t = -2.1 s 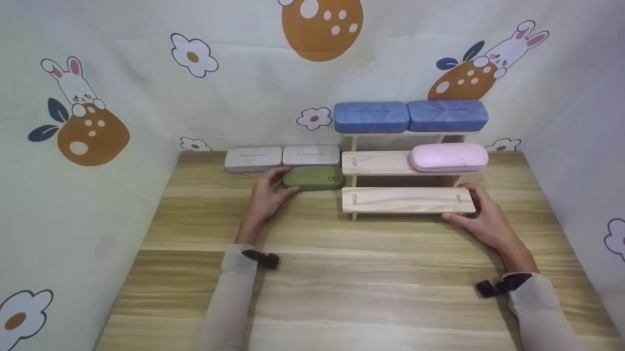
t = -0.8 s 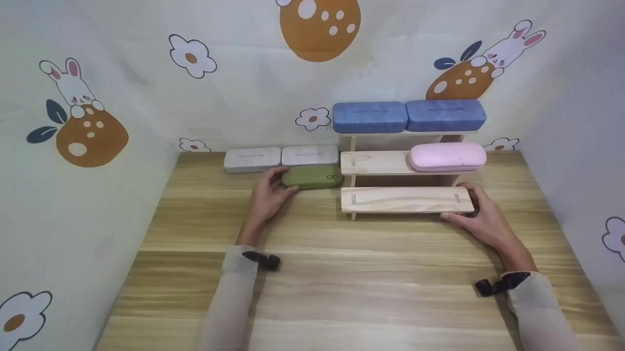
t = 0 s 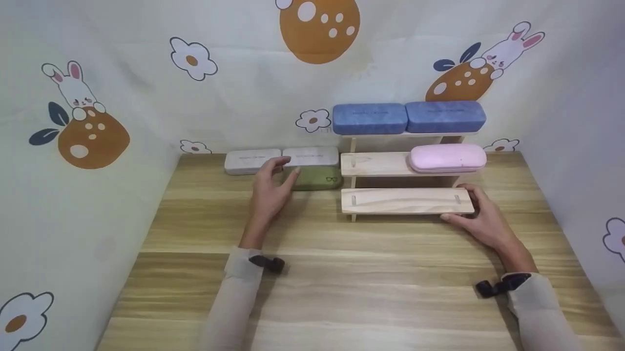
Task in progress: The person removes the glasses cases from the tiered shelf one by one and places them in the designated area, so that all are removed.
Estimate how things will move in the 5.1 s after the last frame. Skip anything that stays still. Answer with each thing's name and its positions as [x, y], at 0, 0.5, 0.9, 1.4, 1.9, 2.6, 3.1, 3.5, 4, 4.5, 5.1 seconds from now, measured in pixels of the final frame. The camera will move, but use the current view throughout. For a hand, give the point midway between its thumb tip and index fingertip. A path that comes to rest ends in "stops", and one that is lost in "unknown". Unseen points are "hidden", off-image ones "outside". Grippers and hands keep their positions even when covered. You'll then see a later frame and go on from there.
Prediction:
pink glasses case: [447, 158] [447, 158] [447, 158] [447, 158] [447, 158] [447, 158] [448, 158] [447, 159] [445, 160] [440, 166] [420, 171]
left hand: [292, 167] [329, 167] [351, 166] [375, 168] [393, 167] [417, 163] [427, 162] [426, 161] [427, 163] [416, 170] [394, 175]

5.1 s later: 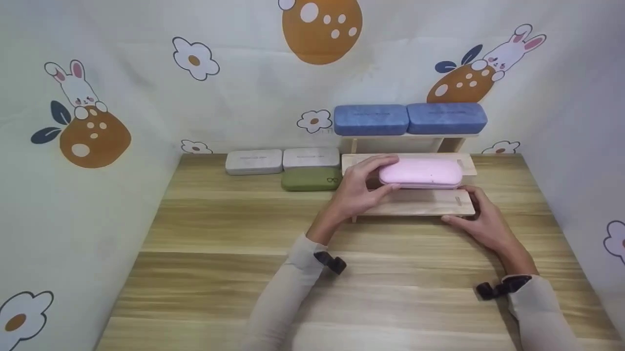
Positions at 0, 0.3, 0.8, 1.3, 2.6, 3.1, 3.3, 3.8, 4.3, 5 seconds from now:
pink glasses case: [421, 173] [409, 178] [397, 177] [382, 176] [317, 169] [307, 169] [301, 170] [295, 172] [282, 176] [267, 178]
left hand: [395, 176] [384, 182] [371, 183] [356, 179] [293, 176] [284, 176] [279, 176] [273, 179] [263, 185] [248, 191]

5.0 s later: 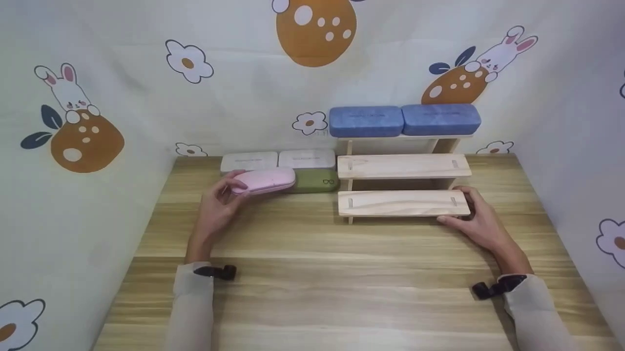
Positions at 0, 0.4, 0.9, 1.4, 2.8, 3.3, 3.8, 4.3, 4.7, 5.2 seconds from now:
pink glasses case: [263, 180] [256, 182] [248, 183] stops
left hand: [244, 194] [236, 197] [228, 199] [227, 200] [223, 186] [223, 185] [223, 185] [235, 173] [257, 169] [276, 161]

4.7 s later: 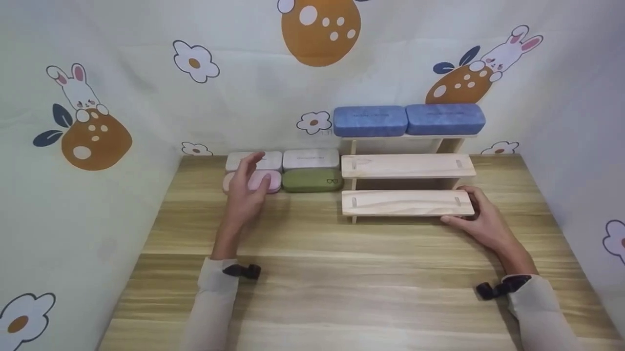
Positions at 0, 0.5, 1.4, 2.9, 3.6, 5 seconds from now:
blue glasses case: [370, 121] [370, 121] [370, 121] [370, 122] [368, 129] [349, 160]
left hand: [261, 167] [280, 159] [321, 136] [348, 124] [345, 135] [323, 164]

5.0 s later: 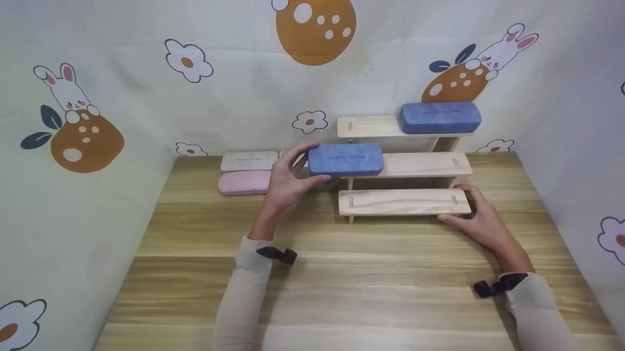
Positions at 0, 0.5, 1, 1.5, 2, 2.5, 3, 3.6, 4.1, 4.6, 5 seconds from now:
blue glasses case: [346, 159] [331, 161] [315, 167] [312, 168] [304, 171] [306, 183] [308, 192] [309, 200] stops
left hand: [319, 164] [302, 166] [287, 171] [283, 173] [276, 175] [277, 186] [279, 193] [282, 200] [290, 207] stops

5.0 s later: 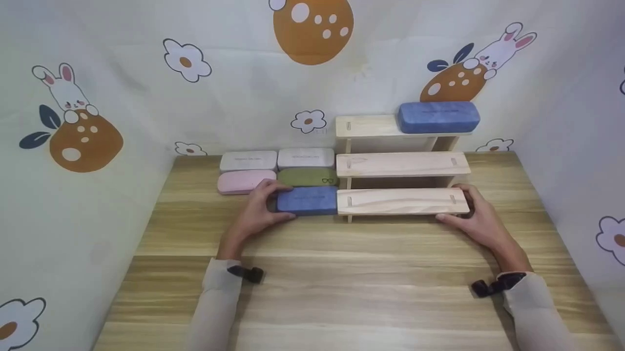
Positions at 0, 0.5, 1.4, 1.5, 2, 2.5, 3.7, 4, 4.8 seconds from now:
left hand: [290, 206] [288, 190] [308, 169] [313, 167] [336, 154] [353, 141] [385, 123] [394, 121] [407, 118]

